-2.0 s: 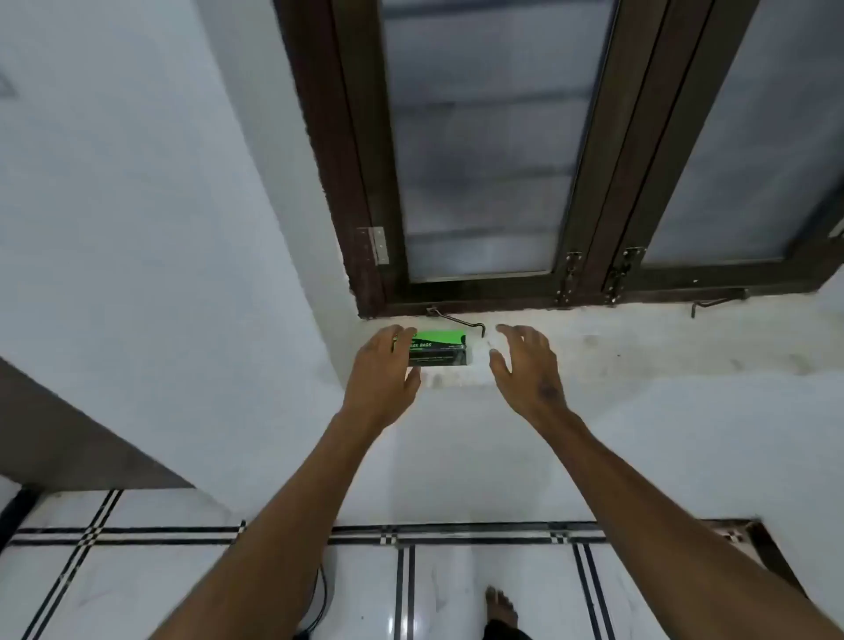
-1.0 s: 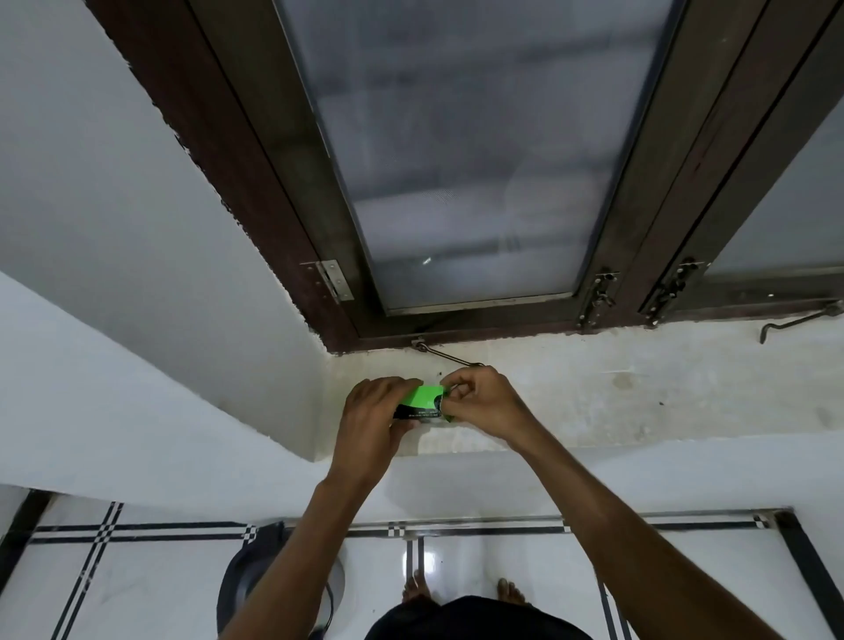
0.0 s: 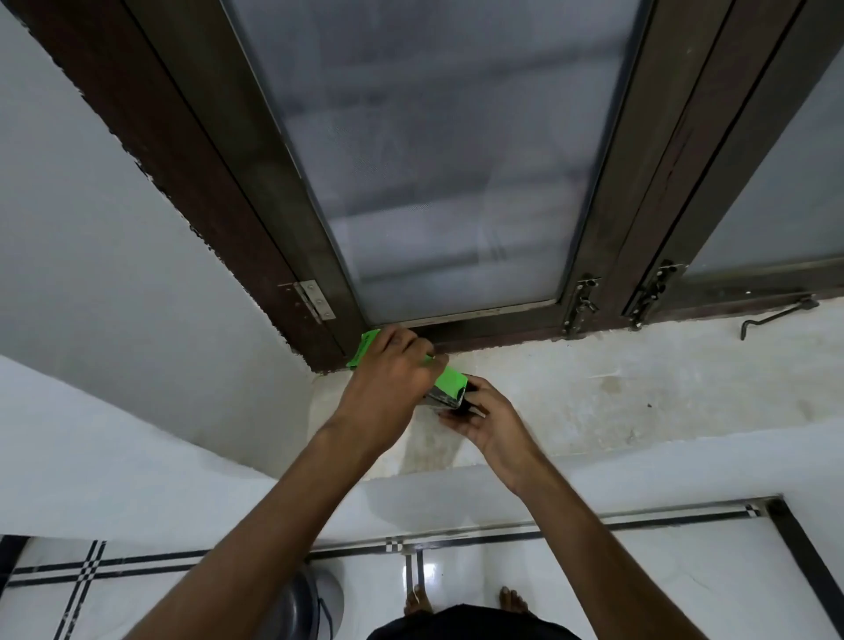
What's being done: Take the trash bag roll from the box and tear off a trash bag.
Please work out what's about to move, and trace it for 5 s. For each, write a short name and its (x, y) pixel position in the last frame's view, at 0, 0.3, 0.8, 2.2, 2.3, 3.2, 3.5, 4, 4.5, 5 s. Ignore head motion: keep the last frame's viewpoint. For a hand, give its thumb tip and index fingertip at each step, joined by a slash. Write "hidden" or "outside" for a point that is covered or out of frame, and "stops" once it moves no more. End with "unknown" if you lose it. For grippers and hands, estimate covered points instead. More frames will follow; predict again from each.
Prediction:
green and black garbage bag box: (411, 371) (390, 399) (374, 408) stops
black trash bag roll: (460, 402) (472, 411) (499, 407) (552, 411) (571, 408) (572, 403) (583, 399) (583, 398) (586, 403) (572, 382)
single black trash bag: hidden hidden hidden (707, 379) (710, 388) (709, 383) (730, 400) (737, 405) (738, 407) (751, 397)
left hand: (410, 389)/(436, 350) (394, 427)/(400, 382) (490, 412)/(505, 422) (577, 376)/(566, 378) (595, 376)/(588, 375) (595, 380)/(592, 382) (610, 376)/(605, 370) (611, 377)/(604, 365) (610, 382)/(609, 367) (592, 358)/(593, 348)
right hand: (463, 396)/(448, 383) (487, 424)/(495, 405) (508, 431)/(526, 419) outside (761, 344)/(769, 311) (720, 355)/(725, 350) (640, 381)/(618, 338) (614, 387)/(630, 394) (616, 379)/(627, 384) (615, 344)/(624, 363)

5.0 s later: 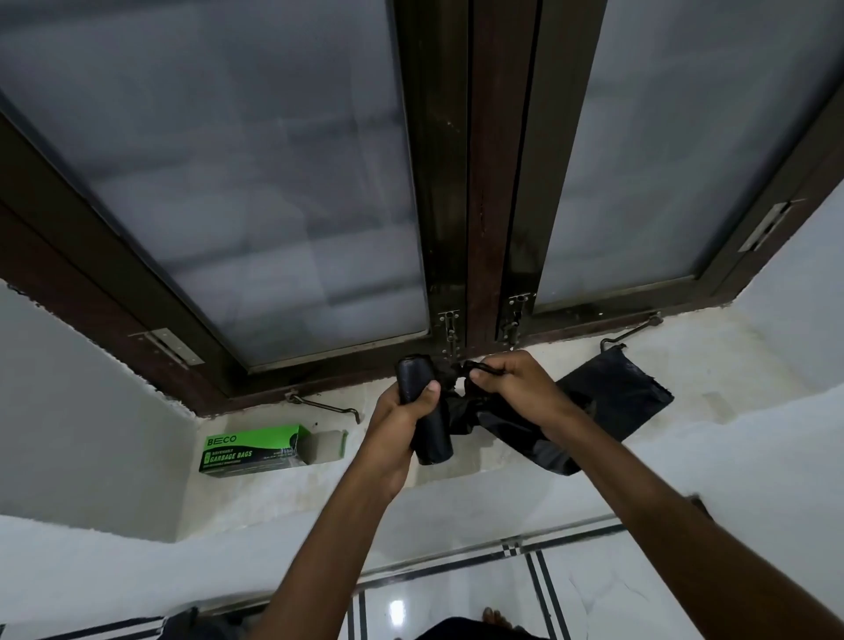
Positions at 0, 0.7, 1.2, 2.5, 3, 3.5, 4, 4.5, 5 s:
black trash bag roll: (425, 410) (405, 396) (371, 399) (379, 380) (411, 376) (427, 374) (390, 379) stops
single black trash bag: (574, 413) (579, 410) (575, 410) (521, 421) (524, 424) (529, 425) (517, 422) stops
left hand: (440, 386)/(444, 376) (408, 370)/(411, 363) (371, 373)/(373, 371) (384, 353)/(386, 358) (421, 355)/(410, 346) (436, 360)/(424, 344) (396, 357)/(383, 348) (404, 364)/(385, 356) (408, 366)/(390, 358)
right hand: (469, 371)/(471, 389) (481, 359)/(484, 377) (489, 377)/(485, 393) (472, 335)/(496, 362) (451, 371)/(479, 382) (445, 382)/(466, 387) (459, 336)/(488, 354) (475, 330)/(491, 353) (483, 322)/(493, 345)

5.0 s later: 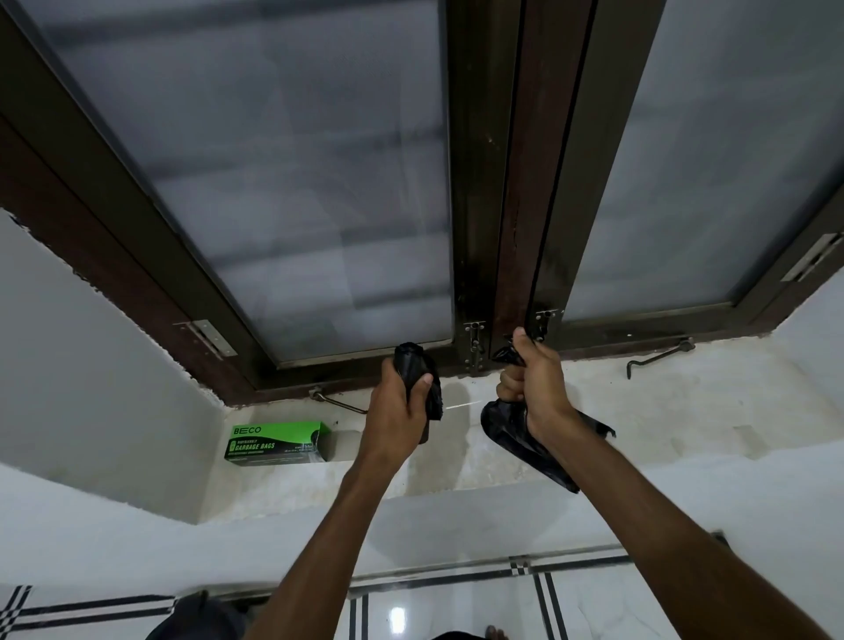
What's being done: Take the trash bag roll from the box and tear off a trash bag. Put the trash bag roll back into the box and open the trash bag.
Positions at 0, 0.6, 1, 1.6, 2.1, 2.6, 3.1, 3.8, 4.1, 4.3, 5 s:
green and black garbage bag box: (276, 443) (276, 443) (276, 443) (276, 443) (276, 443) (258, 440) (309, 430) (306, 427) (312, 428) (316, 431) (314, 436)
black trash bag roll: (417, 387) (389, 391) (384, 413) (364, 423) (366, 427) (352, 418) (345, 411) hidden hidden hidden hidden
single black trash bag: (541, 435) (522, 431) (524, 431) (534, 427) stops
left hand: (430, 374)/(413, 364) (389, 365)/(388, 365) (386, 386)/(384, 385) (368, 400)/(373, 396) (335, 428)/(328, 397) (268, 459)/(259, 409) (320, 451)/(305, 411) (325, 446)/(302, 408) (331, 447)/(310, 408) (332, 451)/(313, 412) (328, 463)/(314, 421)
right hand: (508, 335)/(517, 359) (489, 356)/(486, 372) (482, 380)/(504, 358) (396, 448)/(417, 391) (392, 435)/(393, 409) (375, 419)/(357, 401) (346, 423)/(350, 398) (364, 414)/(375, 389) (362, 404)/(340, 396) (364, 418)/(354, 413) (371, 421)/(357, 404)

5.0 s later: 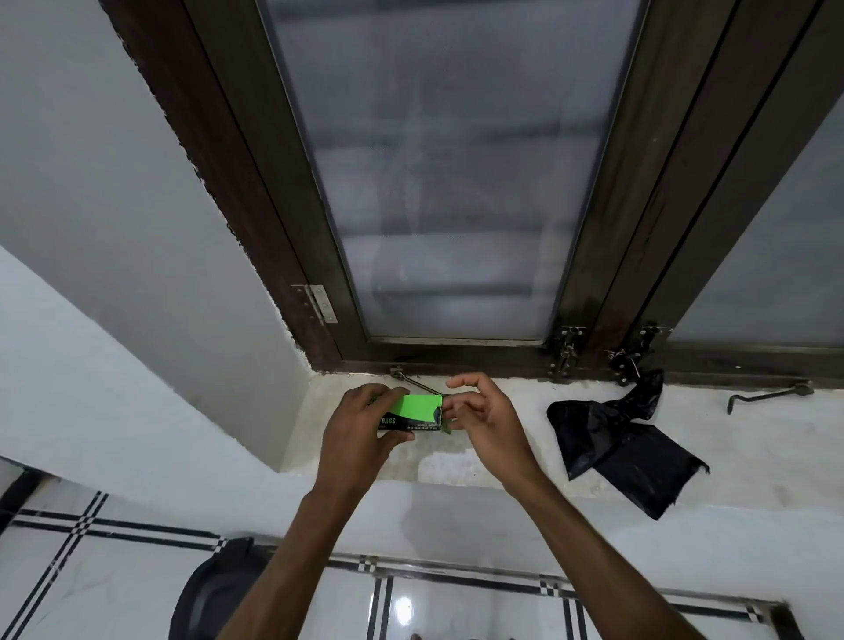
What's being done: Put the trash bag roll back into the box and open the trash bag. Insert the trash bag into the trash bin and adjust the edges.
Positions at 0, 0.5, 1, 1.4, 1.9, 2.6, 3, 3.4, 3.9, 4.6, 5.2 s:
green and black garbage bag box: (402, 412) (376, 420) (364, 417) stops
single black trash bag: (624, 443) (624, 443) (613, 440) (616, 444) (566, 539) outside outside outside outside outside outside
left hand: (409, 440)/(400, 397) (377, 455)/(374, 412) (512, 445)/(519, 430) (657, 510)/(646, 473) (512, 570)/(512, 582) outside outside outside outside outside outside
right hand: (458, 407)/(448, 388) (455, 433)/(448, 406) (676, 442)/(658, 424) (667, 465)/(675, 472) (580, 582)/(602, 584) outside outside outside outside outside outside

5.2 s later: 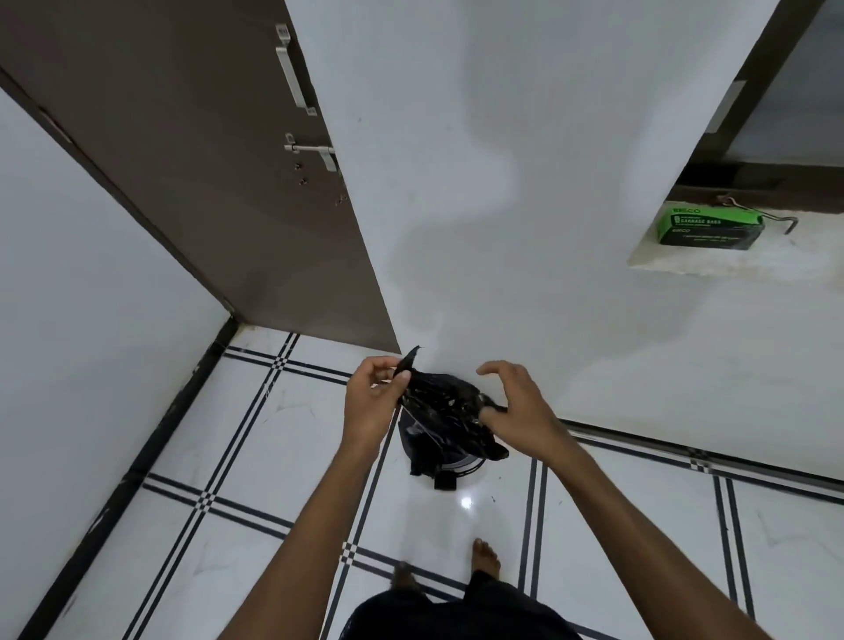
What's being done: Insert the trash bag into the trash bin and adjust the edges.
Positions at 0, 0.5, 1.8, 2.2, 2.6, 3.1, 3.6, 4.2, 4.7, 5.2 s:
single black trash bag: (448, 414) (450, 413) (411, 392) (389, 394) (386, 329) (364, 451) (373, 409) (392, 402) (424, 404) (436, 430)
left hand: (407, 375)/(401, 366) (413, 359)/(417, 347) (370, 356)/(364, 349) (329, 380)/(350, 353) (301, 352)/(310, 305) (300, 403)/(314, 397) (310, 378)/(320, 379) (342, 382)/(339, 372) (383, 405)/(381, 406) (399, 417)/(402, 421)
right hand: (486, 410)/(475, 380) (515, 372)/(500, 356) (485, 375)/(487, 364) (461, 394)/(465, 406) (438, 347)/(455, 302) (430, 444)/(438, 459) (438, 408)/(436, 397) (454, 413)/(448, 396) (464, 421)/(463, 406) (466, 419)/(463, 420)

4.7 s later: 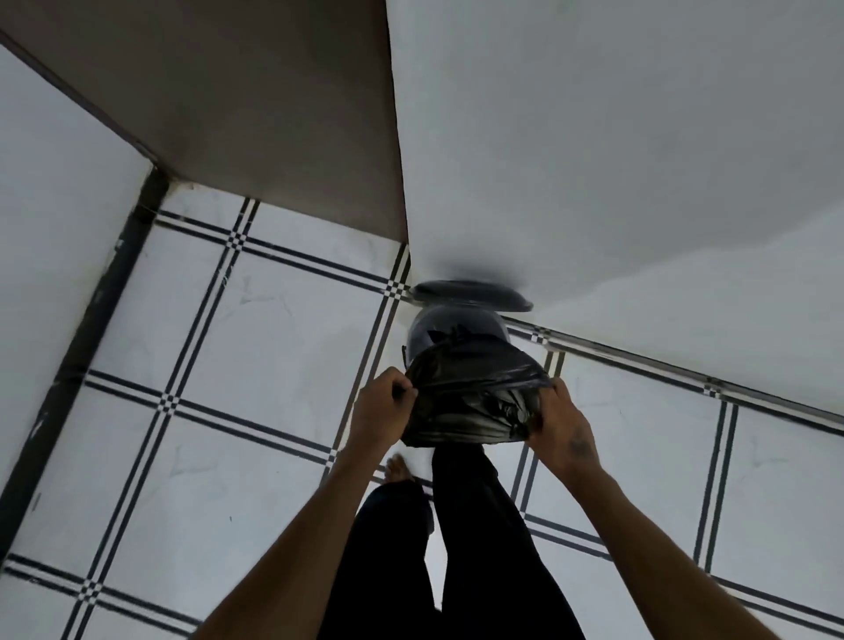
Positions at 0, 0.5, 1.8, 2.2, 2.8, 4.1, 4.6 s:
single black trash bag: (472, 392) (456, 373) (463, 331) (459, 333) (458, 332) (456, 335) (458, 341)
left hand: (412, 392)/(411, 395) (409, 353)/(411, 356) (421, 322)/(420, 314) (416, 342)/(411, 337) (410, 340)/(409, 341) (400, 342)/(409, 341) (410, 377)/(408, 359)
right hand: (528, 419)/(527, 392) (495, 362)/(490, 361) (510, 332)/(503, 332) (507, 352)/(494, 330) (505, 352)/(497, 332) (532, 376)/(513, 368) (511, 378)/(514, 374)

